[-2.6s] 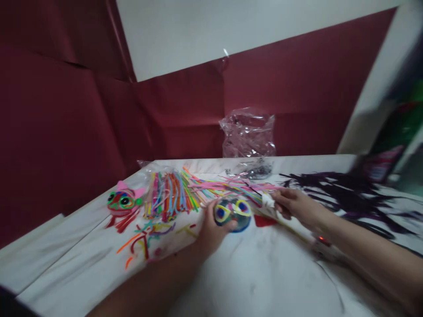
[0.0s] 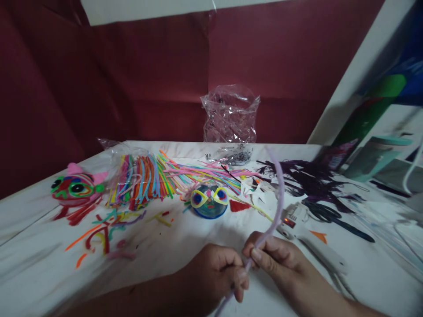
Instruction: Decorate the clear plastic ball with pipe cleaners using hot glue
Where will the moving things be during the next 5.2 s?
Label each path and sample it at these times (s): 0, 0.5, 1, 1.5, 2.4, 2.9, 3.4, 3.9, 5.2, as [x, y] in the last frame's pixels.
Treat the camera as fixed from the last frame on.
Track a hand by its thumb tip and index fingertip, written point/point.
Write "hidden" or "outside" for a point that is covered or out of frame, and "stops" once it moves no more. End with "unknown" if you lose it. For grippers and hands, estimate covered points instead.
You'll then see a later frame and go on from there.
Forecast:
lavender pipe cleaner: [260, 241] [248, 234] [272, 220] [297, 221] [272, 204] [309, 247] [275, 217] [278, 203] [280, 197]
left hand: [244, 274]/[242, 288] [244, 253]/[240, 263] [247, 260]/[246, 276] [245, 269]/[236, 271] [239, 266]/[236, 272] [236, 256]/[230, 266] [238, 262]/[232, 270] [237, 260]/[231, 271] [239, 266]/[237, 270]
right hand: [251, 248]/[247, 265] [248, 226]/[253, 246] [246, 244]/[249, 259] [247, 253]/[245, 260] [253, 229]/[255, 248] [281, 190]/[280, 195] [264, 212]/[258, 230] [269, 208]/[260, 224] [271, 198]/[265, 208]

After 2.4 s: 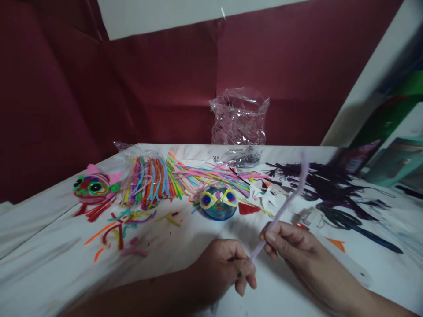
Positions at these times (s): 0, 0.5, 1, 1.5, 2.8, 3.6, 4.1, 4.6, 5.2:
lavender pipe cleaner: [284, 208] [325, 254] [287, 221] [290, 206] [292, 200] [295, 200] [290, 191] [255, 195] [255, 195]
left hand: [250, 268]/[247, 274] [247, 258]/[241, 268] [249, 263]/[243, 271] [249, 262]/[242, 273] [251, 268]/[249, 272] [245, 266]/[243, 275] [257, 278]/[251, 286] [203, 217]/[204, 226] [176, 193]/[182, 191]
right hand: [265, 231]/[266, 250] [294, 192]/[293, 198] [277, 214]/[270, 232] [282, 210]/[272, 226] [284, 200]/[277, 210] [297, 186]/[294, 189] [293, 180]/[293, 178] [278, 193]/[280, 194] [273, 198]/[278, 209]

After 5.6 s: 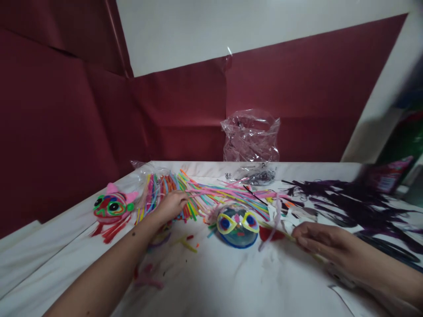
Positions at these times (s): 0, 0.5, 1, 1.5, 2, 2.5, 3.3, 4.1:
left hand: [185, 201]/[188, 205] [190, 207]/[191, 213] [161, 179]/[165, 178] [169, 190]/[172, 193] [176, 217]/[172, 218] [171, 215]/[169, 220] [138, 224]/[138, 234] unknown

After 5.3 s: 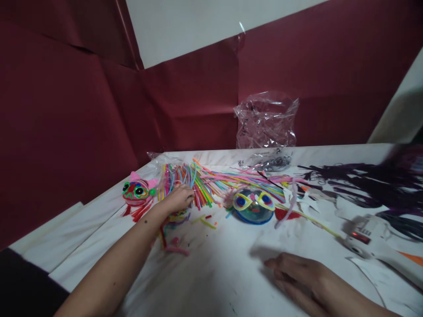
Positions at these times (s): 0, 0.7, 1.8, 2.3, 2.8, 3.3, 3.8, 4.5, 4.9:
hot pink pipe cleaner: hidden hidden hidden hidden [337, 311] [285, 212] [279, 211] [279, 210] [273, 216]
left hand: [193, 197]/[191, 203] [195, 198]/[198, 201] [201, 204]/[200, 210] [209, 196]/[209, 202] [246, 253]/[251, 264] [237, 206]/[235, 209] [246, 211]/[239, 212] [255, 216]/[239, 187] [252, 215]/[232, 185]
right hand: [276, 280]/[265, 280] [276, 279]/[265, 275] [277, 281]/[264, 275] [278, 278]/[266, 277] [324, 312]/[305, 303] [277, 207]/[278, 216] [275, 208]/[280, 223] [277, 209]/[279, 219] [272, 215]/[275, 227]

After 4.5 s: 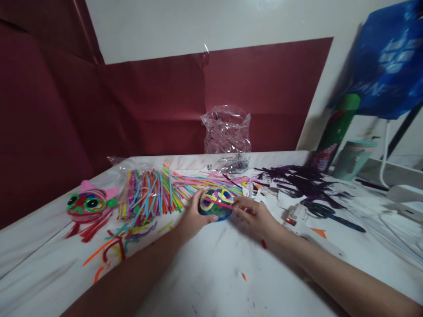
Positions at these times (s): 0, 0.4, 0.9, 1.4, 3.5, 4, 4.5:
clear plastic ball with blue rim and yellow eyes: [216, 204] [211, 209] stops
hot pink pipe cleaner: [237, 209] [231, 215] [237, 215] [238, 223] [232, 212] stops
left hand: [217, 217]/[205, 191] [215, 217]/[199, 190] [217, 218]/[200, 193] [221, 226]/[203, 195] [193, 201]/[209, 195] [187, 202]/[205, 199] [192, 201]/[209, 199]
right hand: [235, 208]/[236, 217] [230, 214]/[233, 225] [238, 217]/[243, 226] [238, 225]/[246, 233] [234, 213]/[238, 220] [233, 211]/[241, 218] [232, 211]/[239, 216]

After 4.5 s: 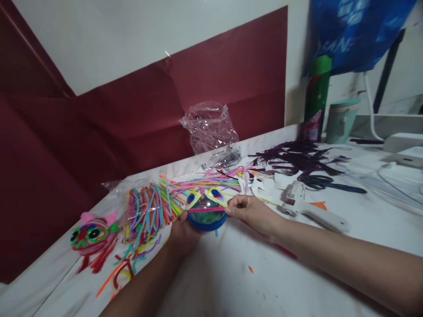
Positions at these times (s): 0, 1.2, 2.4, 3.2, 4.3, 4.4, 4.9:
hot pink pipe cleaner: [226, 210] [230, 213] [233, 201] [227, 212] [233, 201] stops
white hot glue gun: [303, 205] [303, 205] [303, 205] [303, 205] [303, 205] [301, 204] [307, 189]
left hand: [186, 209]/[203, 201] [188, 215]/[200, 200] [195, 217]/[198, 196] [215, 221]/[196, 201] [203, 207]/[191, 197] stops
right hand: [221, 210]/[231, 213] [226, 215]/[230, 213] [225, 214]/[230, 213] [224, 216]/[224, 221] [292, 193]/[302, 194] [307, 209]/[314, 210] [318, 205]/[311, 205]

